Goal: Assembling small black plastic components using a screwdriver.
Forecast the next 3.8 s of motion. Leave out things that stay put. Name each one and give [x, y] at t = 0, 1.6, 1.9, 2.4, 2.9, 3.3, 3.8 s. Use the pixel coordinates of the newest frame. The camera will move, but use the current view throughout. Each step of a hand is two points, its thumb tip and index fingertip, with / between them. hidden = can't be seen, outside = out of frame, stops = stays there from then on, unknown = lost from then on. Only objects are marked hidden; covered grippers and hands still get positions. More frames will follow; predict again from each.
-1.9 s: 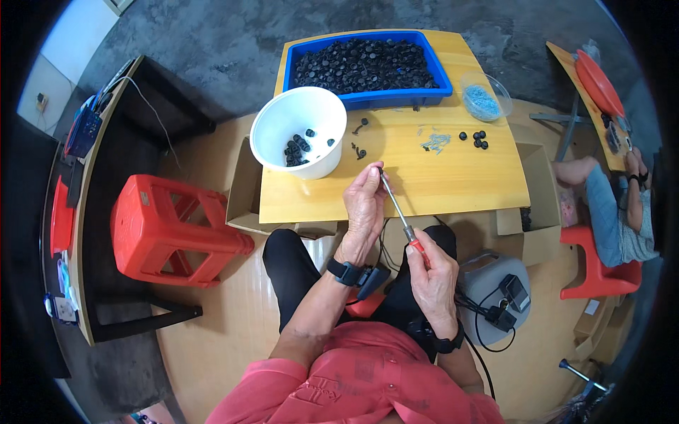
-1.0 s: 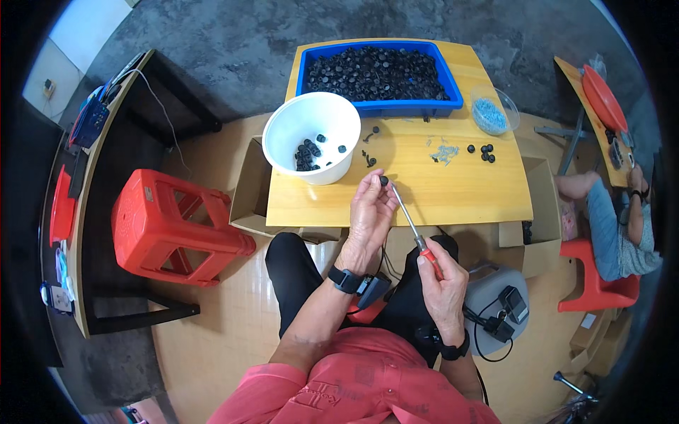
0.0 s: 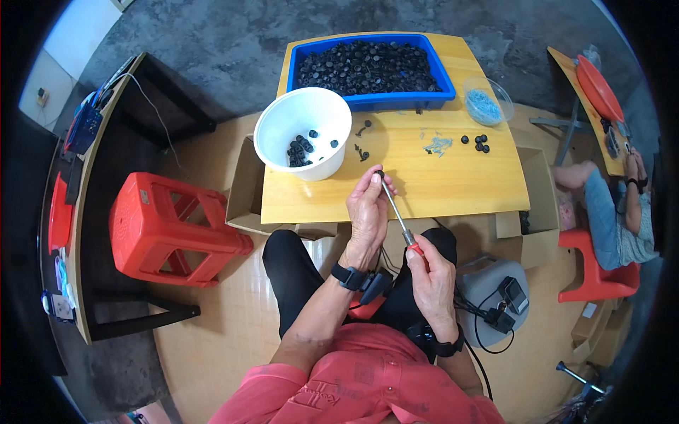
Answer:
red-handled screwdriver: [407, 235] [411, 235] [410, 236] [413, 209] [412, 233] [414, 233] [417, 236]
small black plastic component: [380, 174] [380, 174] [380, 174] [393, 177] [382, 173] stops
right hand: [413, 252]/[416, 240] [417, 252]/[419, 238] [415, 253]/[418, 239] [420, 227]/[422, 216] [418, 251]/[421, 235] [421, 251]/[423, 236] [424, 254]/[426, 236]

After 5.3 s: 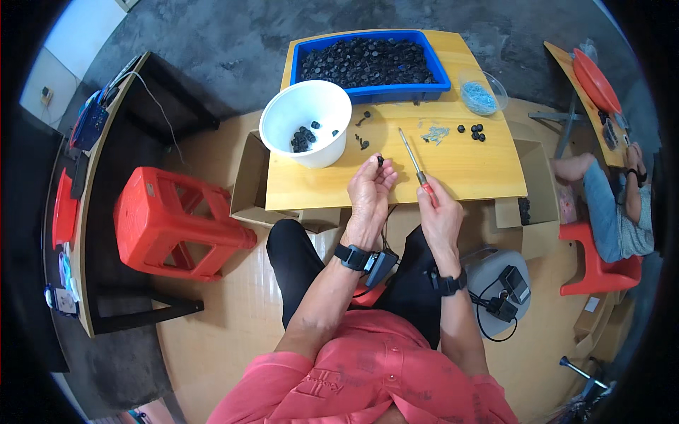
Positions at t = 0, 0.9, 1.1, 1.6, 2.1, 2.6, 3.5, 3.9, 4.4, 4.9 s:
red-handled screwdriver: [421, 177] [415, 154] [415, 154] [415, 154] [415, 154] [415, 154] [415, 154] [414, 152] [407, 187] [401, 208]
small black plastic component: [380, 160] [389, 189] [388, 193] [377, 189] [379, 173] [378, 162] [383, 162] [369, 163] [369, 153] [375, 154]
left hand: [372, 158]/[380, 156] [384, 186]/[390, 185] [382, 190]/[388, 189] [370, 183]/[378, 183] [373, 173]/[378, 171] [373, 161]/[376, 160] [378, 162]/[379, 163] [364, 161]/[371, 157] [365, 150]/[372, 148] [369, 150]/[377, 146]
right hand: [422, 190]/[427, 176] [391, 193]/[390, 196] [391, 191]/[391, 200] [384, 193]/[379, 191] [382, 180]/[381, 174] [381, 167]/[378, 166] [387, 165]/[385, 158] [407, 164]/[411, 148] [413, 200]/[415, 185] [407, 221]/[408, 204]

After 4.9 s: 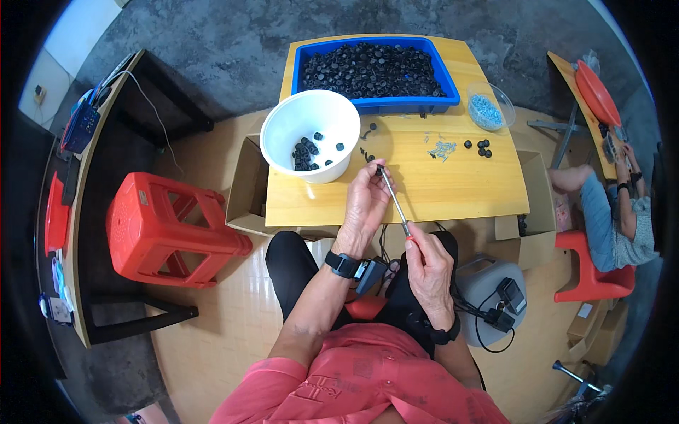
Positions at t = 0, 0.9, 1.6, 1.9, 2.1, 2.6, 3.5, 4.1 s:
red-handled screwdriver: [406, 228] [403, 215] [406, 186] [417, 181] [421, 167] stops
small black plastic component: [380, 170] [384, 160] [387, 167] [389, 170] [388, 170] [387, 180] [391, 188] [387, 188]
left hand: [373, 165]/[381, 161] [379, 156]/[379, 159] [388, 163]/[386, 168] [383, 163]/[385, 165] [381, 166]/[386, 165] [379, 174]/[385, 177] [386, 181]/[383, 185] [383, 180]/[382, 185]
right hand: [413, 243]/[414, 225] [406, 229]/[407, 213] [416, 200]/[413, 189] [420, 192]/[423, 178] [423, 182]/[428, 167] [390, 186]/[387, 176] [396, 190]/[395, 184] [391, 192]/[390, 186]

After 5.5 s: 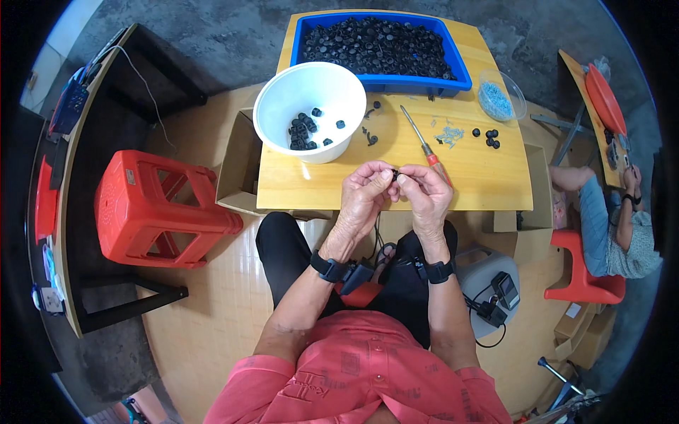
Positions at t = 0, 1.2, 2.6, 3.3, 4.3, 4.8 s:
red-handled screwdriver: [426, 149] [426, 149] [426, 149] [426, 149] [409, 221] [409, 223]
small black plastic component: [395, 174] [395, 173] [392, 173] [395, 170] [383, 153] [386, 154]
left hand: [388, 171]/[391, 168] [395, 180]/[395, 166] [385, 162]/[386, 167] [393, 178]/[394, 166] [376, 152]/[385, 144] [381, 155]/[389, 147]
right hand: [403, 176]/[402, 170] [401, 174]/[401, 163] [392, 176]/[392, 168] [404, 169]/[401, 171] [415, 240]/[418, 220] [414, 240]/[418, 221]

